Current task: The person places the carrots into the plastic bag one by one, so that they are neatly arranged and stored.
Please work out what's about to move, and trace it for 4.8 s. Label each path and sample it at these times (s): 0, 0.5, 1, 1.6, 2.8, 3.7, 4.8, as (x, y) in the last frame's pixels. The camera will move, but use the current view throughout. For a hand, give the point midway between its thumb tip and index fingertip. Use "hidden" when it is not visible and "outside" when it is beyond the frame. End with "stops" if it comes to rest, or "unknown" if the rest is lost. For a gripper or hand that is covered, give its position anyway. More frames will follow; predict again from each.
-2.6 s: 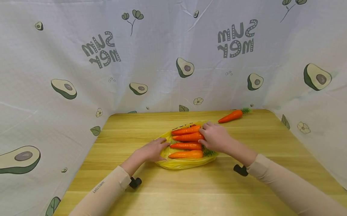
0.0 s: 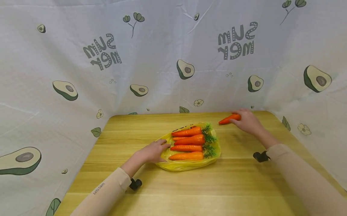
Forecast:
right hand: (237, 117) (240, 117) (240, 118) (244, 119) (248, 124) (249, 125) (242, 121)

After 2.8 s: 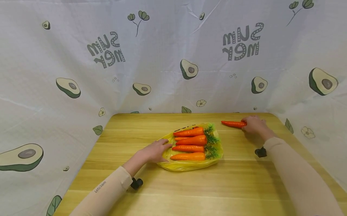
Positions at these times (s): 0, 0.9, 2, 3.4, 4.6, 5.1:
orange carrot with green top: (236, 124) (238, 124) (233, 122) (215, 131) (195, 148) (191, 149)
right hand: (250, 126) (252, 127) (245, 123) (227, 133) (207, 147) (205, 151)

